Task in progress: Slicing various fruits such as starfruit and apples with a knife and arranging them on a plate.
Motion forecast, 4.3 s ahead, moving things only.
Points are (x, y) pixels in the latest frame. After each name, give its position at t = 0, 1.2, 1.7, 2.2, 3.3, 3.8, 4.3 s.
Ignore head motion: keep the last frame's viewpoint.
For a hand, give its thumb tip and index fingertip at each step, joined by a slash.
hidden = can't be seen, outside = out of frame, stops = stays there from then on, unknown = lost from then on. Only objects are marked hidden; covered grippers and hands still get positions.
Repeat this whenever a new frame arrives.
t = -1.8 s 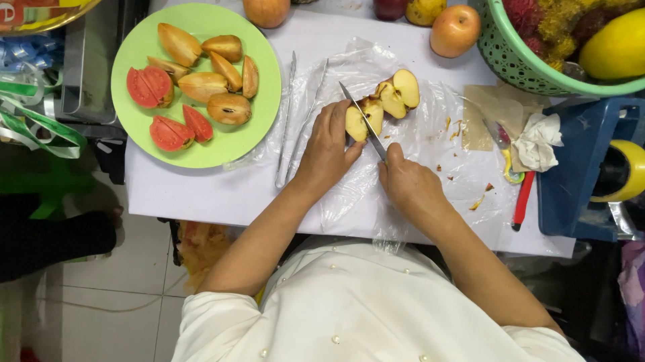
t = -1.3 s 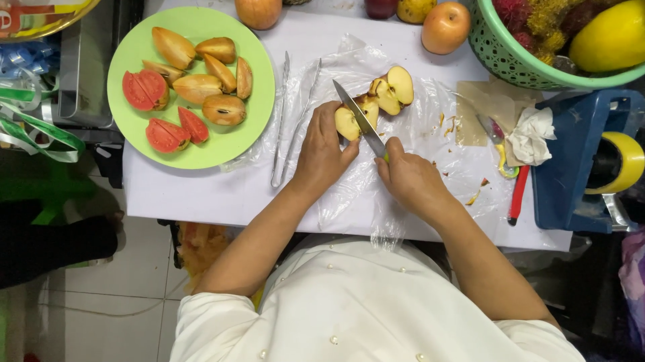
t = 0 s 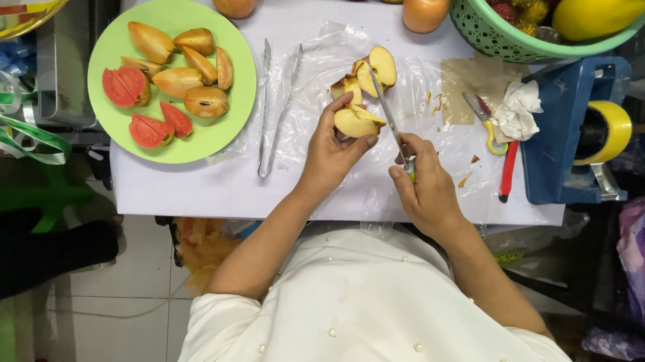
kitchen knife with green handle: (391, 123) (409, 134) (408, 120) (415, 112) (447, 113) (451, 117) (403, 152)
apple quarter: (357, 122) (397, 130) (396, 125) (402, 126) (402, 126) (382, 130) (384, 135)
left hand: (375, 139)/(350, 96) (407, 150)/(397, 109) (409, 141)/(390, 104) (411, 139)/(394, 103) (404, 140)/(388, 91) (383, 142)/(383, 91) (370, 126)/(396, 99)
right hand: (396, 165)/(403, 133) (424, 170)/(428, 134) (418, 158)/(423, 127) (427, 151)/(425, 121) (454, 141)/(444, 126) (459, 144)/(461, 126) (417, 179)/(415, 141)

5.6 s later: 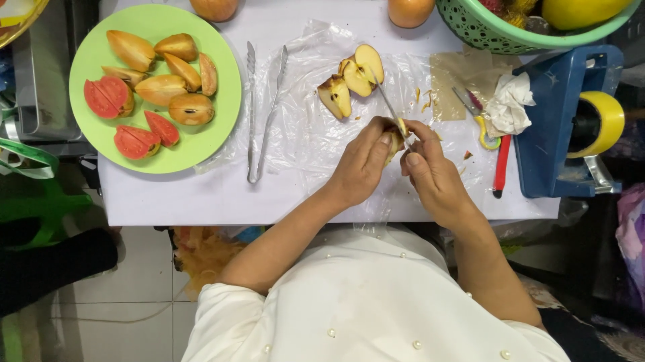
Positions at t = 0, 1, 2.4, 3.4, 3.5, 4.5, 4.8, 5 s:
kitchen knife with green handle: (396, 121) (389, 120) (401, 133) (406, 111) (409, 111) (400, 116) (396, 117) (392, 120)
apple quarter: (392, 141) (395, 133) (390, 128) (398, 136) (396, 136) (390, 138) (389, 144) (386, 145)
left hand: (385, 132)/(398, 133) (388, 129)/(400, 127) (400, 141)/(390, 125) (402, 150)/(401, 124) (401, 148)/(399, 122) (395, 151)/(393, 125) (397, 158)/(393, 134) (395, 159)/(390, 137)
right hand: (415, 153)/(407, 122) (408, 151)/(404, 128) (419, 158)/(420, 120) (418, 133)/(407, 132) (422, 132)/(407, 130) (415, 137)/(405, 134) (411, 139)/(403, 139) (407, 139)/(404, 140)

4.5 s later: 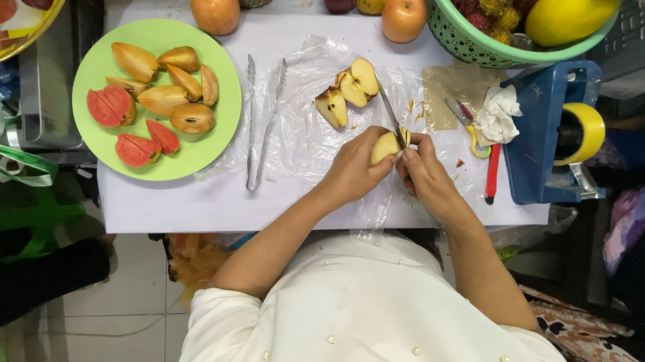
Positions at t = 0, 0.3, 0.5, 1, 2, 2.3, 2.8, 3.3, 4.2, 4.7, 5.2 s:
kitchen knife with green handle: (395, 126) (391, 127) (387, 130) (396, 129) (434, 114) (436, 120) (433, 118) (362, 154) (345, 151) (344, 142) (348, 133)
apple quarter: (386, 147) (385, 153) (382, 154) (392, 151) (318, 134) (322, 139) (327, 143) (334, 149) (342, 150) stops
left hand: (391, 159)/(388, 134) (393, 166)/(388, 143) (391, 167)/(385, 146) (402, 160)/(397, 144) (329, 138)/(312, 120) (328, 148)/(314, 121) (322, 159)/(320, 119) (335, 168)/(329, 135) (346, 168)/(332, 141) (348, 163)/(336, 140) (352, 163)/(337, 134)
right hand: (409, 146)/(400, 143) (406, 148)/(398, 148) (402, 148)/(399, 149) (412, 161)/(411, 141) (441, 129)/(435, 126) (435, 146)/(447, 128) (440, 138)/(448, 115) (382, 179)/(375, 156) (361, 172)/(354, 140) (359, 165)/(354, 141) (365, 156)/(359, 140)

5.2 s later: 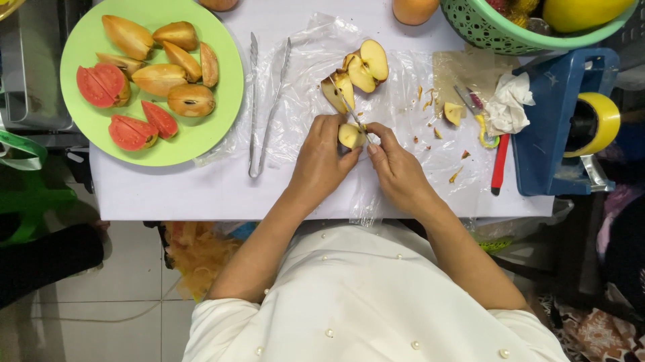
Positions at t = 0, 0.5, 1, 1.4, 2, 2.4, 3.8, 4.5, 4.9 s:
kitchen knife with green handle: (356, 119) (434, 103) (375, 139) (357, 138) (350, 121) (357, 117) (436, 101) (375, 135) (360, 119)
apple quarter: (350, 136) (331, 128) (343, 126) (350, 127) (347, 122) (348, 120) (346, 122) (363, 124) (357, 123)
left hand: (359, 151)/(344, 120) (331, 145)/(325, 109) (347, 145)/(334, 109) (355, 145)/(341, 111) (356, 138)/(337, 114) (358, 137)/(338, 105) (348, 140)/(335, 101) (370, 141)/(356, 109) (367, 137)/(351, 106)
right hand: (374, 144)/(367, 127) (443, 126)/(433, 114) (392, 156)/(382, 126) (380, 161)/(371, 124) (368, 149)/(363, 115) (380, 142)/(368, 115) (446, 128)/(447, 111) (396, 157)/(385, 119) (384, 151)/(374, 115)

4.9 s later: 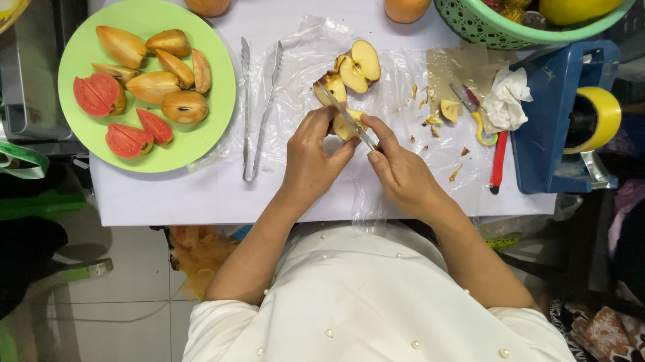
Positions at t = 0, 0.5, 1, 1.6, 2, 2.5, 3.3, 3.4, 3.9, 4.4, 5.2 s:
kitchen knife with green handle: (351, 121) (383, 100) (452, 100) (395, 129) (340, 139) (333, 141) (326, 137) (327, 138) (331, 139) (329, 141) (342, 147)
apple quarter: (348, 125) (356, 122) (365, 122) (314, 134) (309, 133) (310, 132) (312, 131) (312, 131) (313, 130) (314, 130) (319, 137)
left hand: (358, 138)/(340, 108) (362, 138)/(348, 103) (364, 136)/(357, 95) (310, 145)/(306, 117) (306, 144)/(291, 119) (308, 143)/(294, 125) (308, 140)/(293, 128) (308, 141)/(293, 129) (309, 142)/(294, 133) (309, 144)/(293, 134) (319, 153)/(305, 137)
right hand: (375, 152)/(365, 116) (398, 129)/(390, 103) (457, 121)/(465, 85) (410, 157)/(406, 139) (365, 163)/(366, 162) (360, 163)/(365, 165) (365, 164)/(366, 166) (367, 162)/(367, 165) (363, 159)/(365, 159) (364, 168)/(363, 169) (370, 166)/(371, 168)

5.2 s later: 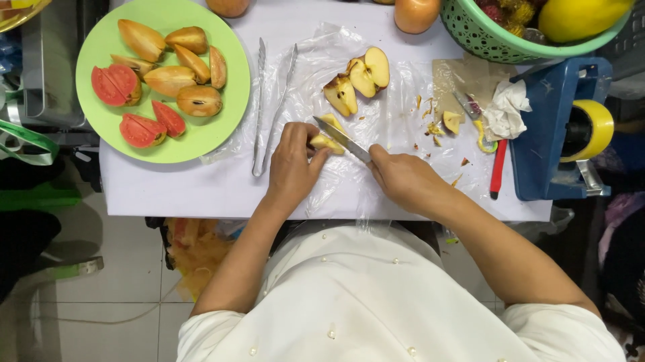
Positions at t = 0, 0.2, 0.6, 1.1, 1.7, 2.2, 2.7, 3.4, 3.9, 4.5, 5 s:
kitchen knife with green handle: (351, 146) (380, 137) (408, 138) stops
apple quarter: (329, 136) (329, 133) (333, 138) (337, 147) (269, 129) (78, 120) (103, 122) stops
pink guava chunk: (142, 132) (142, 132) (142, 132) (142, 132) (142, 132) (142, 132) (142, 132) (142, 132) (140, 129) (174, 125) (173, 125)
pink guava wedge: (168, 119) (168, 119) (168, 119) (168, 119) (168, 119) (168, 119) (168, 119) (168, 119) (168, 119) (188, 108) (188, 107)
left hand: (328, 152)/(315, 135) (331, 157)/(317, 103) (332, 162)/(329, 124) (336, 165)/(336, 133) (276, 145)/(251, 113) (90, 123)/(54, 126) (113, 130)/(70, 116) (106, 139)/(58, 132) (121, 142)/(126, 145) (157, 134)/(160, 137) (137, 129)/(101, 114)
right hand: (378, 165)/(378, 167) (398, 163)/(405, 171) (415, 160)/(420, 172) (417, 157)/(419, 170) (417, 156)/(418, 168) (417, 156)/(427, 169) (417, 158)/(427, 170) (416, 157)/(426, 170) (414, 157)/(418, 171) stops

